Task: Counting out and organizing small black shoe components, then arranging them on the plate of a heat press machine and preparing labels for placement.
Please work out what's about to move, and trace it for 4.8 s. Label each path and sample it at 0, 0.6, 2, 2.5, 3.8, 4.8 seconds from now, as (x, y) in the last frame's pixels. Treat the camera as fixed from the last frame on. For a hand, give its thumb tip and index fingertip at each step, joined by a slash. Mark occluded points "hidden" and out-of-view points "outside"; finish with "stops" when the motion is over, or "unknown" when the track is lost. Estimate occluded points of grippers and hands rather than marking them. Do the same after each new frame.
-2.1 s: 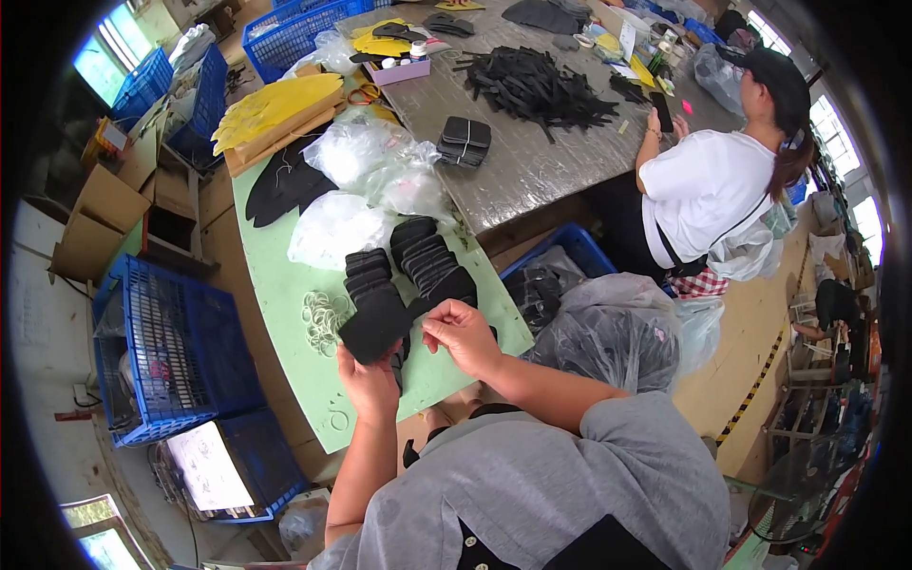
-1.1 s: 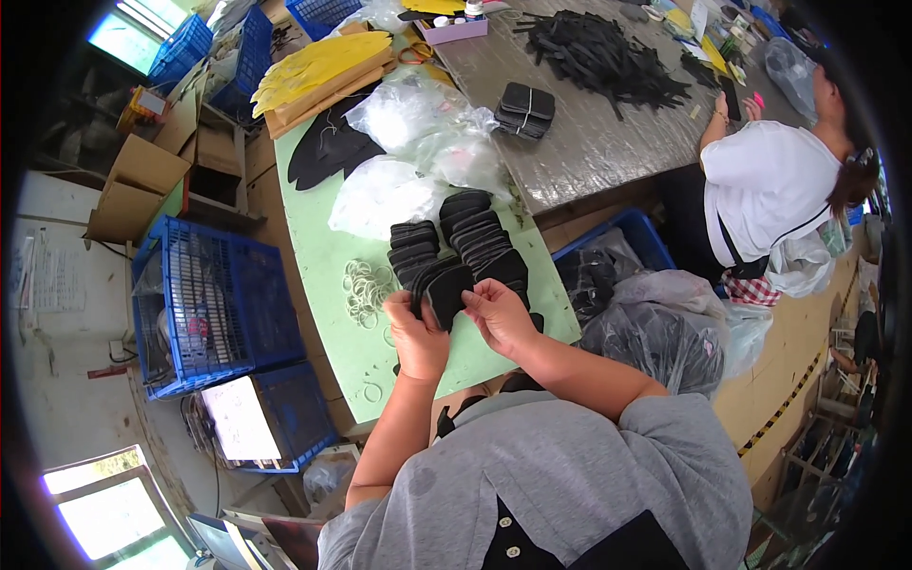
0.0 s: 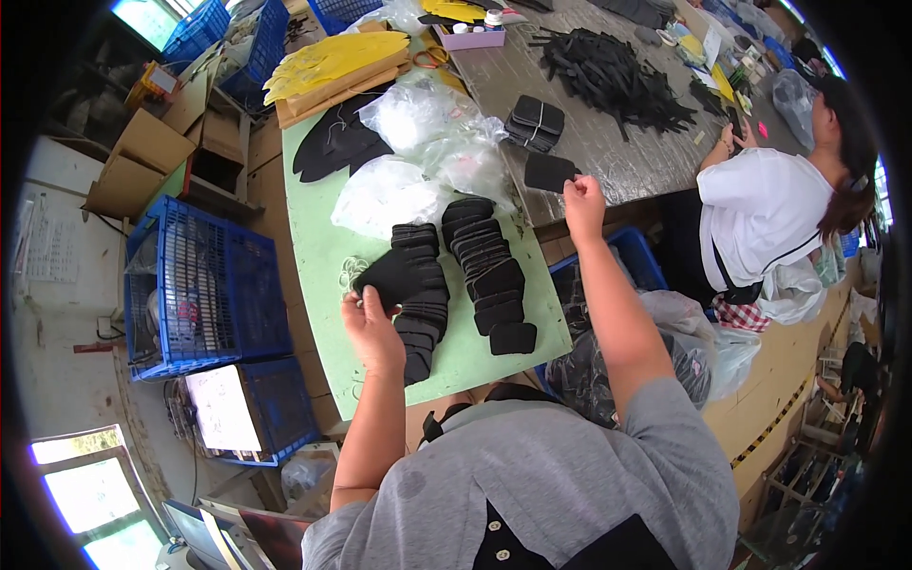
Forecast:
black fabric pad: (550, 174) (556, 192) stops
thin stack of black pads: (388, 279) (448, 305) (528, 166) (463, 167) stops
left hand: (368, 288)/(368, 289) (436, 308)/(412, 292) (378, 375)/(376, 369) (389, 370)/(388, 365) (415, 358)/(388, 325) (435, 359)/(410, 324)
right hand: (566, 184)/(571, 188) (470, 291)/(458, 273) (538, 157)/(545, 150) (470, 169)/(479, 159) (429, 339)/(429, 291) (430, 360)/(429, 322)

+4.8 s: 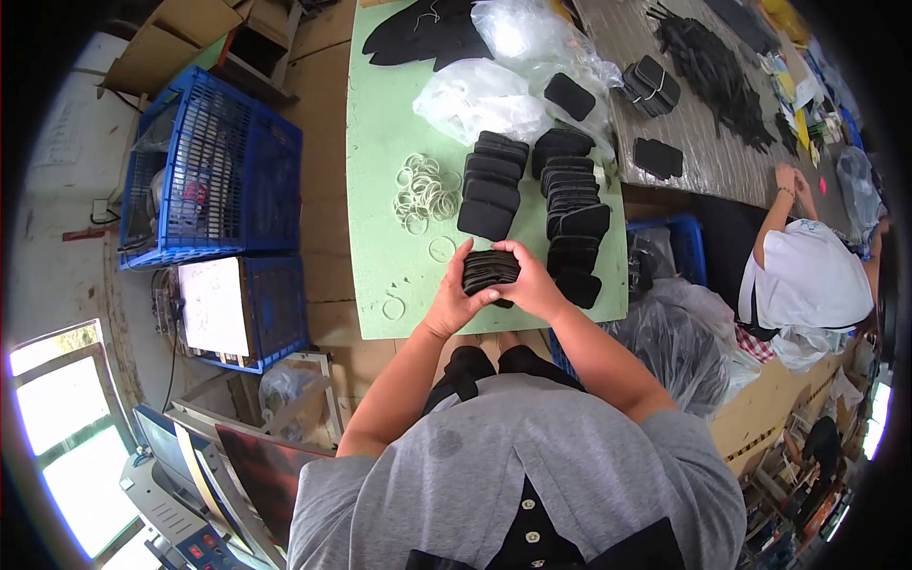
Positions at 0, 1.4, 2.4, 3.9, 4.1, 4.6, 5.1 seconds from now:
stack of black pads: (490, 272) (461, 314) (490, 260) (404, 386) (375, 442) (348, 509) (355, 499)
stack of black pads: hidden hidden hidden hidden (345, 454) (328, 552) (328, 552)
left hand: (498, 290)/(474, 243) (443, 266)/(480, 260) (484, 247)/(484, 221) (376, 424)/(389, 385) (334, 475)/(333, 451) (326, 555)/(318, 561) (312, 487)/(310, 483)
right hand: (486, 289)/(495, 247) (483, 321)/(462, 286) (497, 286)/(510, 255) (411, 416)/(388, 362) (375, 460)/(351, 421) (347, 519)/(323, 496) (349, 509)/(329, 482)

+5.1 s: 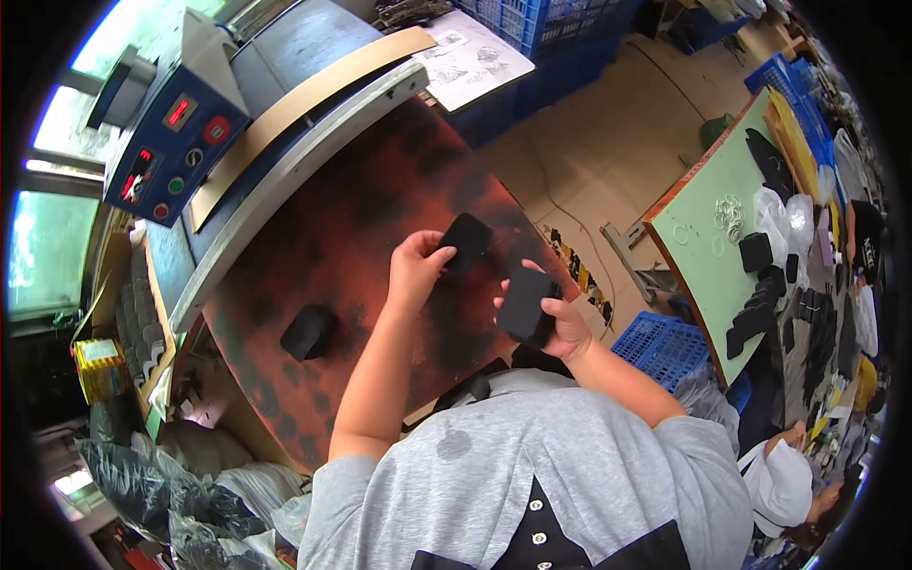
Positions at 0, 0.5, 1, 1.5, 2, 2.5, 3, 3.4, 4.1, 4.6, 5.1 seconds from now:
stack of black pads: (529, 306) (549, 305) (546, 292) (557, 304) (589, 307) (594, 302) (588, 293) (521, 309) (482, 336) (488, 349) (515, 369)
black fabric pad: (466, 239) (478, 218) stops
black fabric pad: hidden hidden (527, 281) (505, 251) stops
black fabric pad: hidden hidden hidden hidden hidden hidden hidden (479, 278) (422, 252) stops
left hand: (451, 247)/(449, 242) (461, 214)/(451, 204) (512, 281)/(504, 272) (490, 244)/(480, 235) (515, 279)/(513, 271) (520, 272)/(484, 224) (497, 268)/(466, 242) (451, 285)/(450, 285) (438, 308)/(433, 299) (427, 285)/(421, 284) (453, 325)/(446, 313)
right hand: (543, 307)/(526, 263) (563, 306)/(546, 267) (551, 293)/(545, 255) (571, 301)/(558, 267) (600, 305)/(588, 273) (605, 298)/(592, 269) (599, 290)/(583, 259) (524, 303)/(515, 271) (485, 333)/(488, 301) (495, 347)/(495, 313) (513, 353)/(515, 330)

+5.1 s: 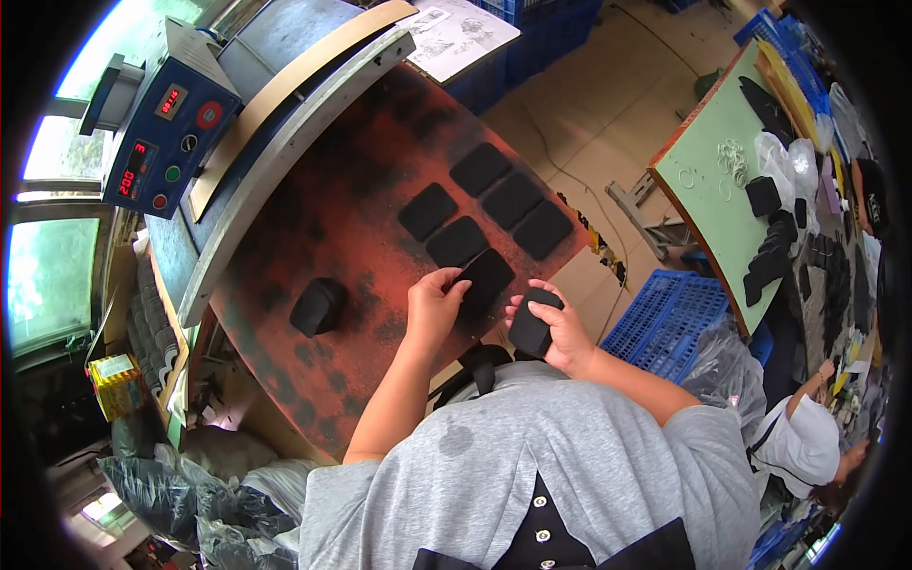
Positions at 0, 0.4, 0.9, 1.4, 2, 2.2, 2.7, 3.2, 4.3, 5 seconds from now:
stack of black pads: (534, 322) (535, 318) (545, 317) (588, 261) (586, 263) (583, 262) (576, 275) (499, 300) (436, 320) (457, 342)
black fabric pad: (484, 278) (489, 284) (489, 284) (489, 284) (501, 270) (493, 272) (482, 277) stops
left hand: (466, 282)/(458, 271) (478, 286)/(446, 253) (478, 305)/(451, 283) (537, 288)/(528, 254) (505, 287)/(493, 265) (493, 294)/(484, 278) (520, 303)/(507, 288) (480, 311)/(471, 307) (366, 254)/(361, 255) (402, 293)/(393, 288)
right hand: (531, 304)/(530, 282) (533, 302)/(531, 280) (546, 304)/(541, 278) (581, 257)/(570, 220) (573, 260)/(566, 222) (576, 258)/(563, 223) (573, 264)/(567, 233) (498, 282)/(493, 260) (440, 303)/(443, 288) (470, 319)/(463, 307)

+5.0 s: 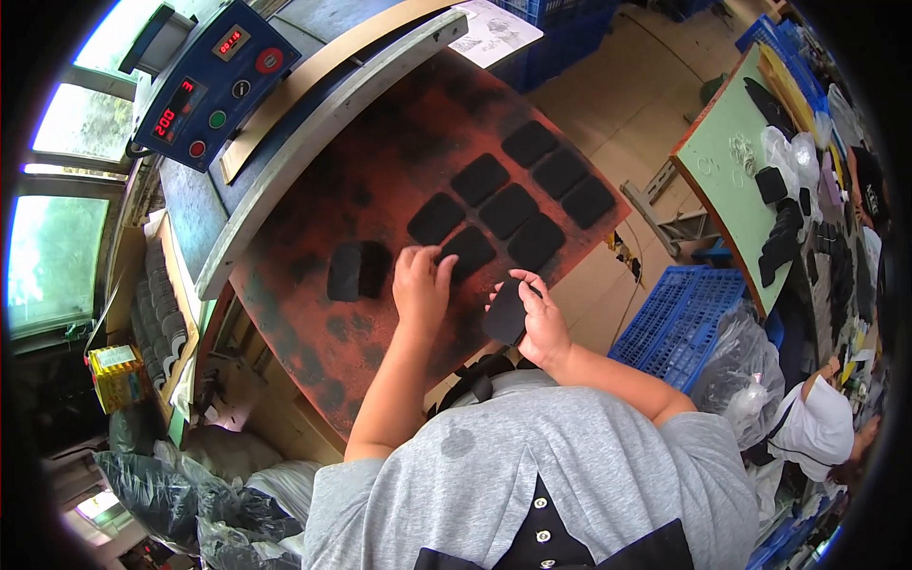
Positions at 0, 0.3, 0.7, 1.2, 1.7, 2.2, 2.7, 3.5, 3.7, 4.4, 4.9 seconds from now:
stack of black pads: (507, 309) (511, 318) (524, 316) (538, 327) (513, 340) (468, 347) hidden hidden hidden hidden hidden
stack of black pads: (356, 271) (356, 271) (356, 271) (356, 271) (356, 271) (356, 271) (356, 271) (338, 244) (334, 236) (330, 340) (350, 353)
black fabric pad: hidden hidden (517, 316) (498, 286) stops
left hand: (451, 260)/(441, 255) (490, 309)/(486, 310) (499, 314)/(499, 312) (481, 296)/(466, 287) (371, 276)/(371, 275) (375, 260)/(370, 256) (405, 306)/(402, 300) (346, 275)/(339, 218) (340, 257)/(336, 215) (314, 363)/(286, 334) (340, 358)/(327, 331)
right hand: (521, 284)/(513, 274) (523, 288)/(514, 279) (536, 288)/(530, 281) (544, 301)/(537, 291) (510, 310)/(503, 302) (470, 321)/(464, 309) (448, 312)/(447, 297) (422, 340)/(419, 333) (407, 338)/(405, 332) (345, 342)/(330, 326) (366, 369)/(343, 340)

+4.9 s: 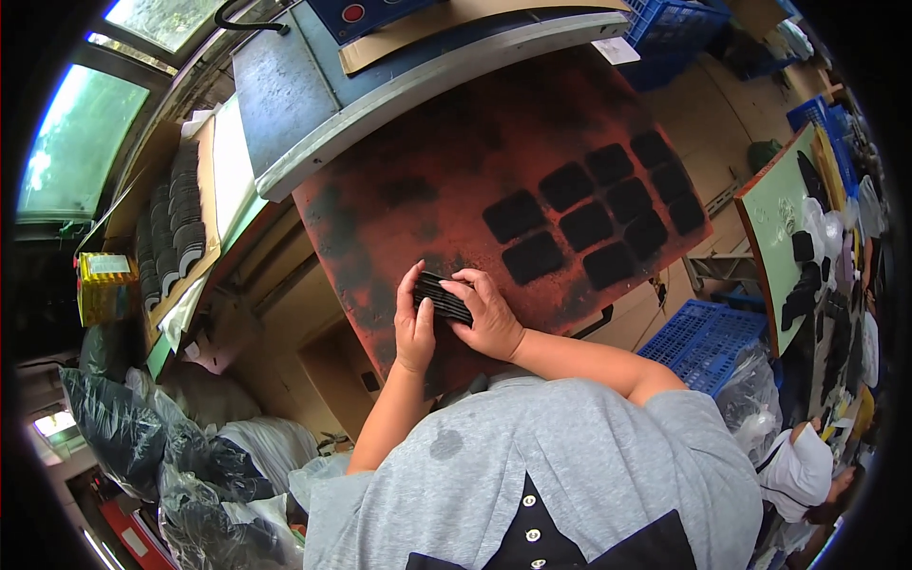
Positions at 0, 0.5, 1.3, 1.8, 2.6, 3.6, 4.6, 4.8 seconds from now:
stack of black pads: (443, 296) (453, 307) (546, 355) (566, 347) (596, 341) (614, 351) (537, 323) (533, 316)
left hand: (431, 301)/(421, 266) (444, 316)/(422, 274) (538, 367)/(503, 308) (565, 375)/(533, 327) (572, 350)/(565, 334) (527, 293)/(515, 285) (431, 234)/(422, 226) (488, 300)/(485, 286)
right hand: (454, 319)/(448, 279) (467, 326)/(457, 283) (541, 358)/(531, 329) (578, 338)/(553, 329) (603, 363)/(591, 289) (621, 355)/(609, 314) (543, 327)/(532, 282) (529, 318)/(529, 274)

